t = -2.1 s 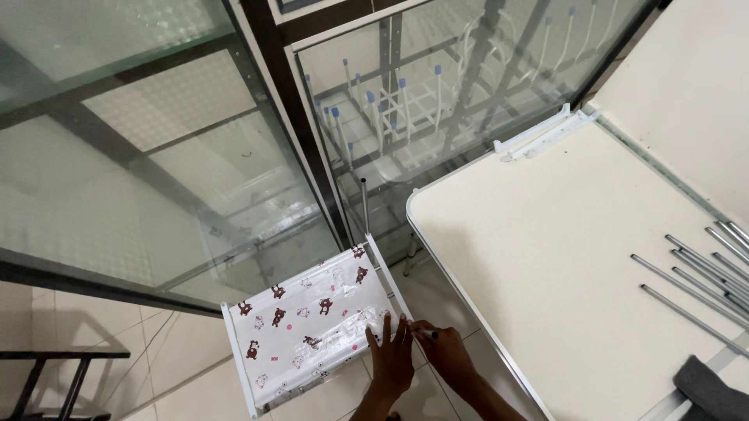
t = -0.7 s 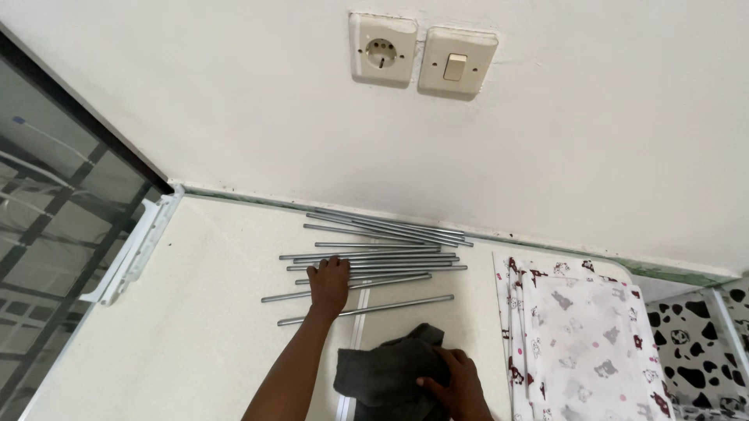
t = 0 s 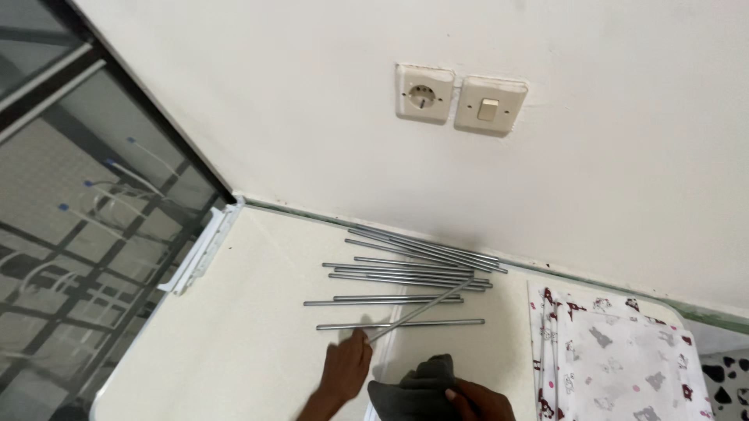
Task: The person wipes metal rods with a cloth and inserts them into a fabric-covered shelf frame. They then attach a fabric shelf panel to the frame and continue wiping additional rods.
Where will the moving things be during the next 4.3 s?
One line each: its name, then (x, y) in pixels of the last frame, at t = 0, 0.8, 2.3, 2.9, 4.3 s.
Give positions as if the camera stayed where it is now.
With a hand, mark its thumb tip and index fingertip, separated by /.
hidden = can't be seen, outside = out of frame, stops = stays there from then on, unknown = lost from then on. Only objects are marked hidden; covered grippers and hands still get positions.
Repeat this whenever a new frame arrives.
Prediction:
dark gray cloth: (415, 395) outside outside outside outside
silver metal rod: (415, 312) (419, 320) (403, 376) (389, 384) (354, 382)
left hand: (367, 344)/(363, 341) (349, 398)/(346, 393) outside outside outside
right hand: (453, 393)/(453, 381) outside/(355, 390) (382, 411)/(369, 377) (416, 387)/(389, 348) (395, 376)/(377, 339)

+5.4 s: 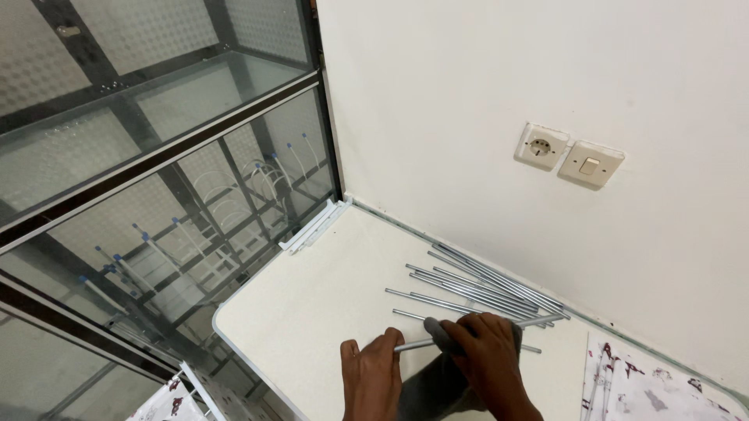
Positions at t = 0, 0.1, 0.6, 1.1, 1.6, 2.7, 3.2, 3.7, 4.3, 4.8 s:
dark gray cloth: (447, 368) (461, 365) (518, 338) (465, 377) (450, 364) (434, 351) (439, 349) (426, 367) hidden hidden
silver metal rod: (474, 333) (485, 329) (446, 298) (455, 337) (476, 334) (444, 315) (433, 326) (341, 384) outside outside
left hand: (390, 352)/(399, 346) (398, 357)/(406, 346) (372, 341)/(374, 328) (390, 335)/(392, 329) (398, 356)/(393, 349) (395, 367)/(390, 394) (393, 385)/(385, 416) outside outside outside
right hand: (443, 355)/(435, 323) (445, 352)/(435, 324) (547, 309)/(559, 282) (447, 358)/(443, 321) (449, 357)/(439, 327) (439, 348)/(438, 310) (447, 331)/(442, 328) (455, 324)/(456, 306) outside outside

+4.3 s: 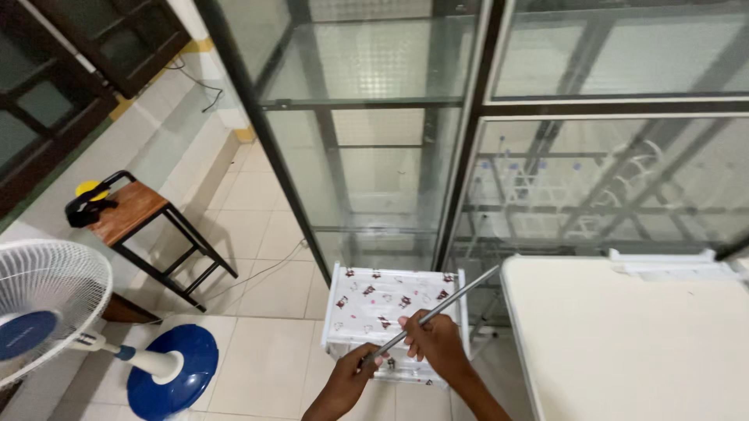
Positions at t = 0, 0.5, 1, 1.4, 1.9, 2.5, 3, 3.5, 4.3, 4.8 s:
silver metal rod: (431, 315) (390, 236) (369, 233) (364, 234) (352, 231) (348, 234) (334, 239) hidden hidden hidden
left hand: (378, 361)/(381, 355) (347, 343)/(341, 316) (333, 357)/(344, 318) (332, 357)/(344, 320) (331, 352)/(343, 321) (330, 353)/(342, 326) (341, 359)/(337, 324) (552, 287)/(552, 285) outside outside
right hand: (406, 318)/(408, 333) (367, 238)/(368, 244) (354, 241)/(355, 242) (350, 244)/(350, 244) (341, 242)/(347, 246) (340, 240)/(342, 243) (343, 275)/(357, 256) (575, 316)/(577, 305) outside outside

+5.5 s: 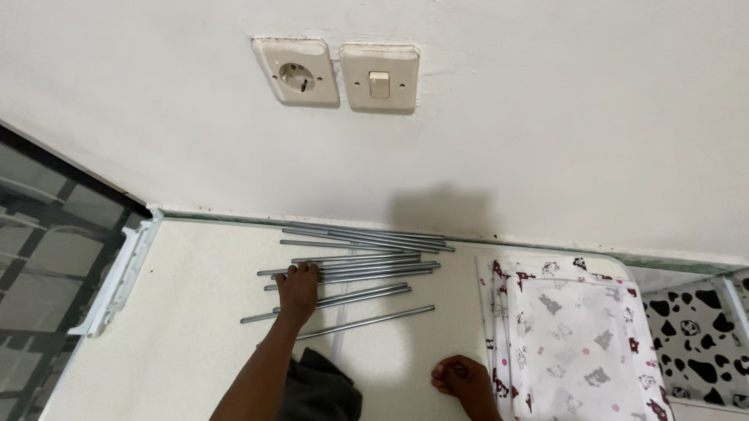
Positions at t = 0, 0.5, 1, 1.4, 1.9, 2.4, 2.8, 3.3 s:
dark gray cloth: (318, 389) (318, 389) (307, 405) outside outside outside (289, 420) outside
silver metal rod: (349, 278) (352, 276) (308, 287) (204, 375) outside (213, 418) outside outside
left hand: (307, 285)/(313, 275) (311, 283)/(320, 267) (267, 364)/(270, 366) outside outside outside outside outside
right hand: (441, 366)/(439, 366) (441, 364)/(439, 366) (334, 391)/(343, 365) (275, 411)/(276, 365) outside outside (314, 368)/(312, 319) outside

